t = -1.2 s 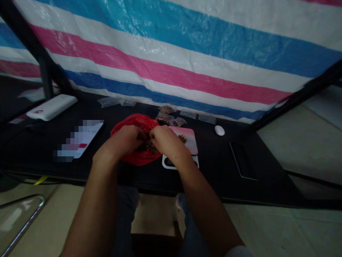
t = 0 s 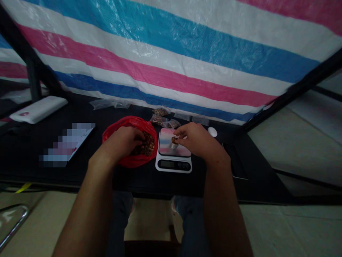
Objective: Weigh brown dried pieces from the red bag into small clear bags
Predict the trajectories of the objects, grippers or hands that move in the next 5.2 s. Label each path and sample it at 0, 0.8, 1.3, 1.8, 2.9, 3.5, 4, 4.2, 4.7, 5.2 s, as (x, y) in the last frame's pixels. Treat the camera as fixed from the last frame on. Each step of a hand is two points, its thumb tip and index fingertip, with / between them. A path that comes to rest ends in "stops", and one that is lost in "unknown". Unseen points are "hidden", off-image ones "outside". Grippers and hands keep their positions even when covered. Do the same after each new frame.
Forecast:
left hand: (140, 141)/(146, 142) (177, 140)/(183, 140) (178, 141)/(182, 138) (176, 140)/(181, 136) (177, 135)/(180, 133) (176, 136)/(180, 134) (160, 146)/(161, 147) (155, 157)/(157, 158) (170, 134)/(172, 134) (175, 134)/(176, 137)
right hand: (176, 141)/(173, 141) (183, 138)/(176, 139) (182, 140)/(177, 140) (186, 130)/(180, 128) (181, 137)/(176, 140) (181, 134)/(178, 134) (184, 131)/(181, 133) stops

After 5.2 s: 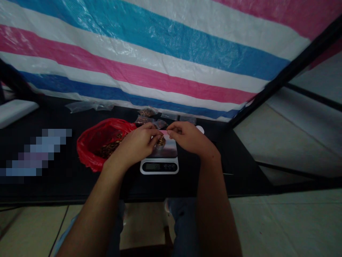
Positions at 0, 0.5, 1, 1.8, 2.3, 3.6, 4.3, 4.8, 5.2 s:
left hand: (159, 135)/(161, 138) (156, 135)/(162, 137) (146, 148)/(150, 150) (152, 132)/(155, 134) (129, 146)/(133, 147) (154, 137)/(156, 138) (159, 141)/(163, 143) (143, 132)/(147, 131) (152, 123)/(152, 123)
right hand: (169, 132)/(165, 135) (165, 132)/(161, 137) (166, 133)/(162, 136) (168, 132)/(165, 135) (168, 136)/(165, 137) (167, 134)/(164, 136) (167, 133)/(165, 135) (175, 135)/(167, 135) (178, 143)/(169, 138)

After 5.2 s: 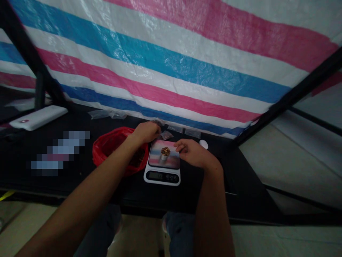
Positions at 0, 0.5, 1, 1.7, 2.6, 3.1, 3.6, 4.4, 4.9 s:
small clear plastic cup: (165, 155) (165, 155) (164, 152) (165, 150) (162, 147) (163, 139) (165, 139) hidden hidden
small clear zip bag: (166, 135) (149, 130) (142, 147) (155, 151) (156, 149) (158, 143) (156, 143) (153, 141) (154, 145)
portion of brown dried pieces: (166, 151) (166, 151) (165, 149) (165, 148) (157, 149) (156, 148) (155, 147) (151, 144) (153, 149)
left hand: (159, 134)/(159, 134) (143, 123)/(146, 122) (149, 139)/(153, 139) (157, 157)/(161, 142) (164, 155)/(164, 137) (166, 148)/(161, 125) (167, 150)/(157, 124) (161, 146)/(157, 126) (156, 142)/(161, 138)
right hand: (182, 155)/(173, 149) (167, 161)/(166, 152) (164, 157)/(164, 151) (168, 156)/(165, 148) (165, 151)/(161, 144) (162, 140)/(158, 133) (166, 145)/(163, 132) (163, 145)/(162, 139) (165, 140)/(166, 143)

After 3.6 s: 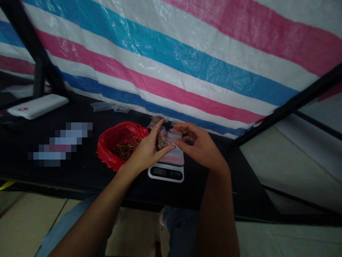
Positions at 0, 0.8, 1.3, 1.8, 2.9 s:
left hand: (174, 147)/(164, 120) (168, 142)/(164, 122) (166, 138)/(169, 134) (165, 134)/(161, 135) (165, 137)/(163, 139)
right hand: (174, 142)/(171, 128) (171, 142)/(169, 136) (173, 136)/(173, 140) (167, 137)/(167, 140) (162, 136)/(164, 140)

